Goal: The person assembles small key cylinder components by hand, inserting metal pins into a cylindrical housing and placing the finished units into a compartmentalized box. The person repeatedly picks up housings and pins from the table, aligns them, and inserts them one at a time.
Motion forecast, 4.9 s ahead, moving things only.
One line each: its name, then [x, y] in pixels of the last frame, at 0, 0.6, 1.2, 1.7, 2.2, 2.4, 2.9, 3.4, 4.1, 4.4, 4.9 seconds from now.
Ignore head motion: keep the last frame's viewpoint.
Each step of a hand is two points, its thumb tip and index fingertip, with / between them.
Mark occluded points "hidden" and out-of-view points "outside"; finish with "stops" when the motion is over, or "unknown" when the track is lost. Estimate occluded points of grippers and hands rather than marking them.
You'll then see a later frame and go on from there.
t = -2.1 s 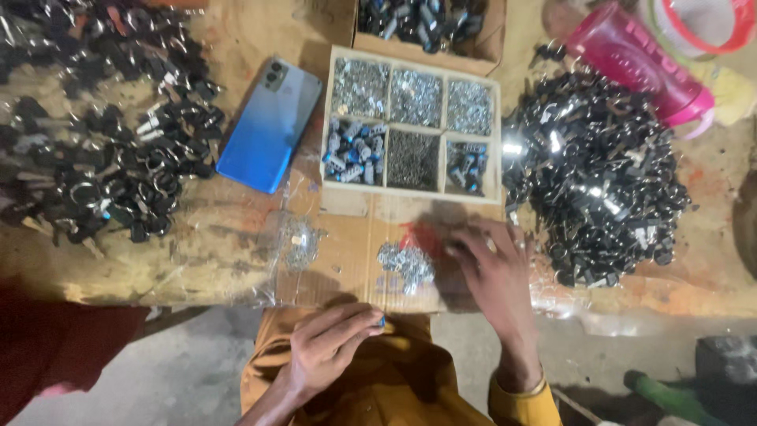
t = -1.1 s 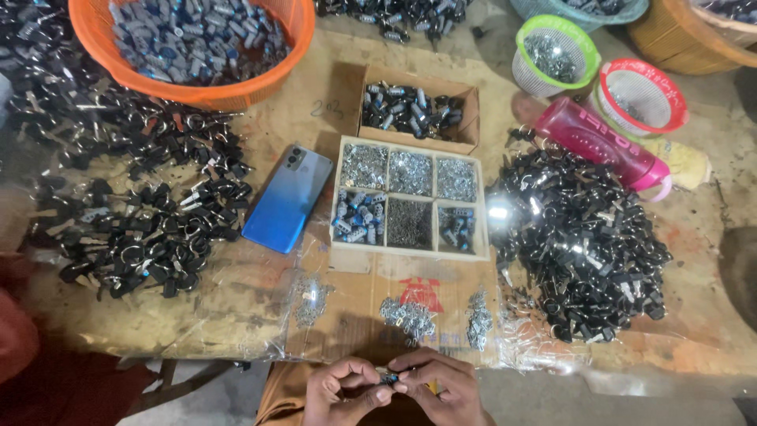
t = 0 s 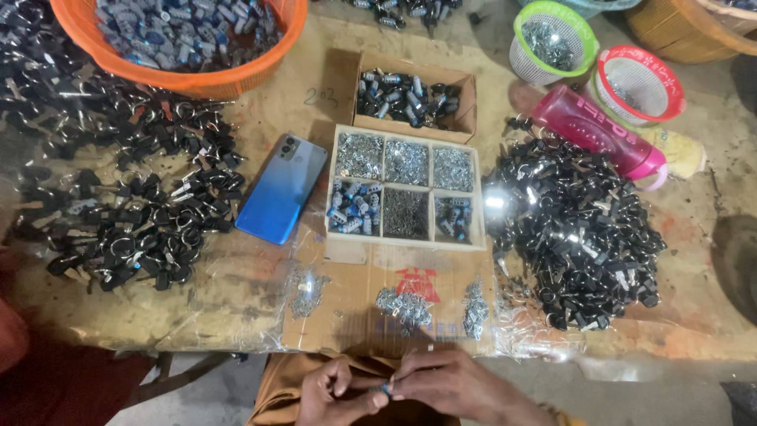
silver lock cylinder with blue cap: hidden hidden hidden hidden [442, 202] [417, 209] [403, 200] [400, 194] stops
black-headed keys on a ring: hidden hidden hidden [540, 253] [448, 261] [454, 255] [446, 250] [439, 245] stops
left hand: [382, 396]/[345, 388] [381, 398]/[361, 386] [402, 268]/[415, 256] [445, 220]/[451, 223] [440, 212]/[451, 203] [417, 216]/[418, 204] [396, 211]/[398, 194] stops
right hand: [409, 397]/[399, 394] [485, 183]/[474, 173] [516, 261]/[524, 238] [539, 253]/[552, 253] [459, 274]/[460, 258] [455, 269]/[451, 254] [407, 225]/[414, 216] [419, 194]/[419, 184] [411, 205]/[404, 192] [411, 214]/[407, 196] [417, 195]/[414, 183]

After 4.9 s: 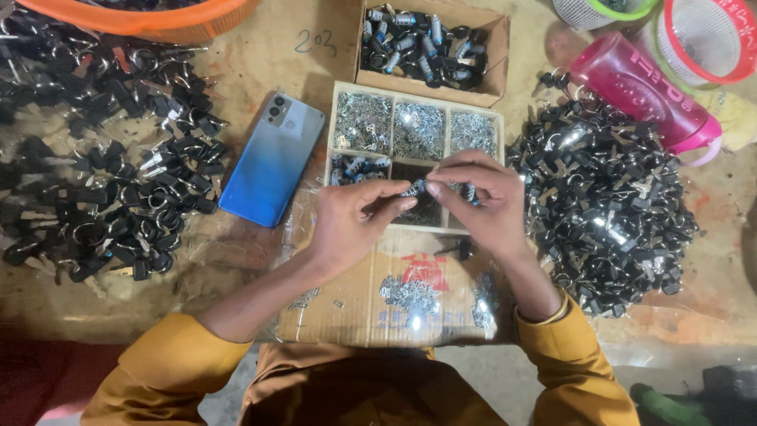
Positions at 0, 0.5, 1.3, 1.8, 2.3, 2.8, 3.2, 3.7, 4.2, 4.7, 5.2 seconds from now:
right hand: [435, 189]/[433, 174] [426, 198]/[424, 187] [428, 204]/[423, 190] [427, 194]/[421, 185] [419, 203]/[414, 193] [421, 202]/[423, 186] [427, 186]/[424, 179] [421, 197]/[418, 189] [422, 197]/[414, 185] [426, 196]/[428, 183] [430, 188]/[424, 179]

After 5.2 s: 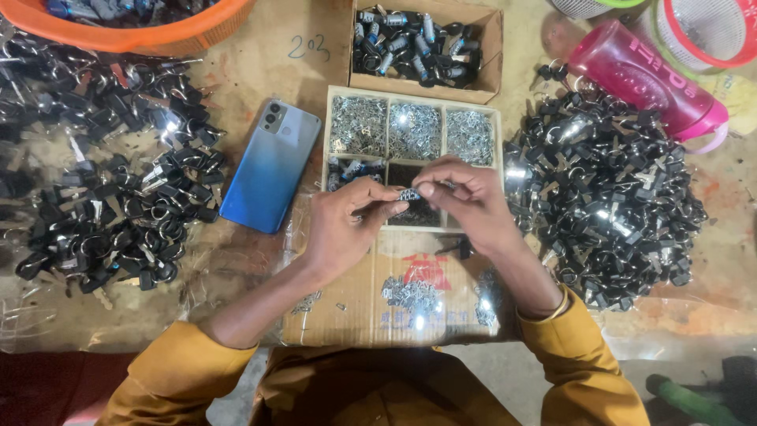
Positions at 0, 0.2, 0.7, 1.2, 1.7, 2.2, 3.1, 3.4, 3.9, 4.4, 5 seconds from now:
silver lock cylinder with blue cap: [408, 194] [405, 194] [406, 192] [387, 261] [366, 340] [379, 343] [383, 345] [379, 339] [378, 337] [377, 342] [369, 343]
left hand: [398, 206]/[395, 198] [395, 206]/[394, 197] [397, 205]/[392, 196] [373, 273]/[370, 259] [359, 355]/[354, 333] [375, 357]/[369, 340] [375, 357]/[371, 340] [374, 355]/[368, 335] [370, 352]/[365, 333] [370, 357]/[365, 341] [364, 358]/[360, 342]
right hand: [424, 190]/[417, 181] [421, 195]/[411, 183] [459, 211]/[453, 197] [441, 305]/[445, 288] [410, 359]/[419, 343] [408, 354]/[412, 343] [464, 312]/[471, 300] [441, 349]/[462, 315] [420, 356]/[423, 348] [390, 354]/[396, 343] [405, 359]/[410, 342]

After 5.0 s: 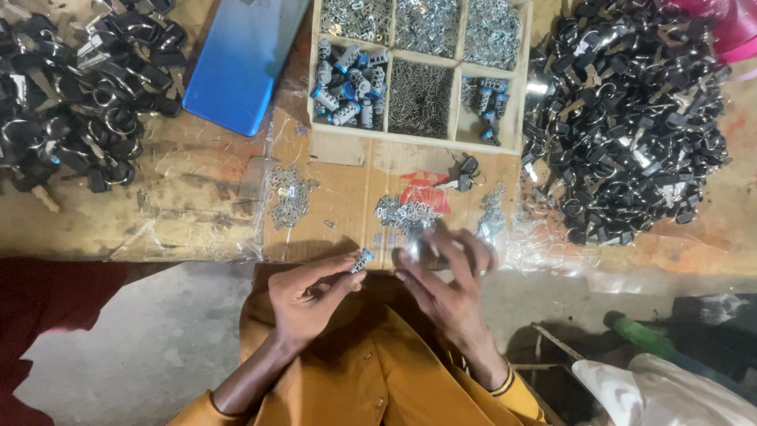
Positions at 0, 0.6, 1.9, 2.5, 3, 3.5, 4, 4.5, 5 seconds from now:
silver lock cylinder with blue cap: [361, 262] [359, 260] [309, 261] [367, 264] [376, 273] [371, 264] [373, 266] [397, 277] [371, 257]
left hand: [354, 276]/[350, 259] [349, 277]/[346, 259] [306, 276]/[298, 263] [358, 281]/[356, 261] [367, 286]/[366, 276] [360, 280]/[359, 263] [364, 277]/[360, 265] [385, 288]/[385, 274] [362, 272]/[357, 252]
right hand: [398, 280]/[405, 263] [375, 276]/[379, 268] [334, 279]/[330, 244] [389, 275]/[389, 265] [395, 278]/[397, 269] [402, 282]/[406, 275] [382, 278]/[382, 258] [458, 263]/[463, 256] [441, 277]/[455, 259]

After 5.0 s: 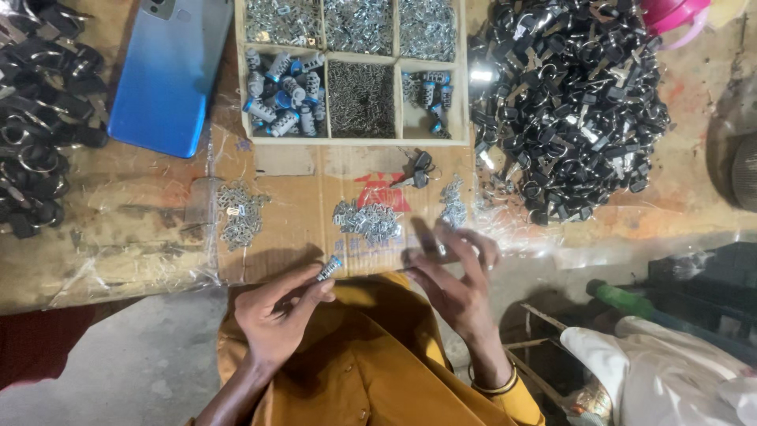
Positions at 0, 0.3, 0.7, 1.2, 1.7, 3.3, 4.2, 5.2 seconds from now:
silver lock cylinder with blue cap: [329, 269] [329, 267] [327, 267] [326, 275] [336, 310] hidden hidden hidden
black-headed keys on a ring: [416, 170] [416, 170] [416, 170] [416, 170] [416, 170] [593, 17] hidden hidden
left hand: [321, 285]/[313, 266] [322, 287]/[314, 268] [322, 289]/[312, 271] [318, 295]/[315, 285] [331, 313]/[327, 304] [332, 309]/[313, 285] [351, 245]/[356, 230] [400, 81]/[421, 70]
right hand: [404, 279]/[415, 259] [383, 287]/[384, 280] [343, 285]/[341, 279] [339, 290]/[346, 258] [351, 266]/[350, 259] outside [518, 170]/[529, 146] [533, 170]/[541, 168]

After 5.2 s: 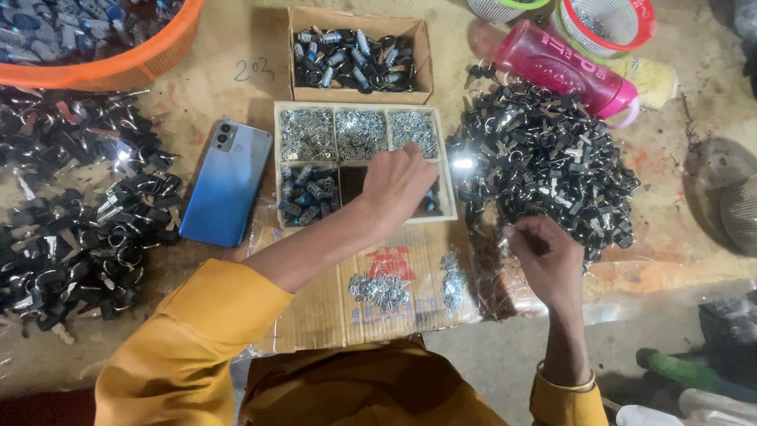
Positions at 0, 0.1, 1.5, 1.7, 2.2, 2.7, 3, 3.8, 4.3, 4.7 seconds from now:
black-headed keys on a ring: [507, 235] [487, 225] [406, 236] stops
left hand: [392, 178]/[407, 170] [397, 180]/[406, 173] [344, 197]/[342, 177] stops
right hand: [507, 235]/[513, 233] [493, 238]/[499, 243] [373, 189]/[369, 177] [369, 192]/[367, 180] [363, 186]/[358, 174] [366, 189]/[362, 179] [358, 194]/[344, 182] [366, 193]/[366, 181] [364, 183]/[358, 173] [353, 193]/[344, 180]

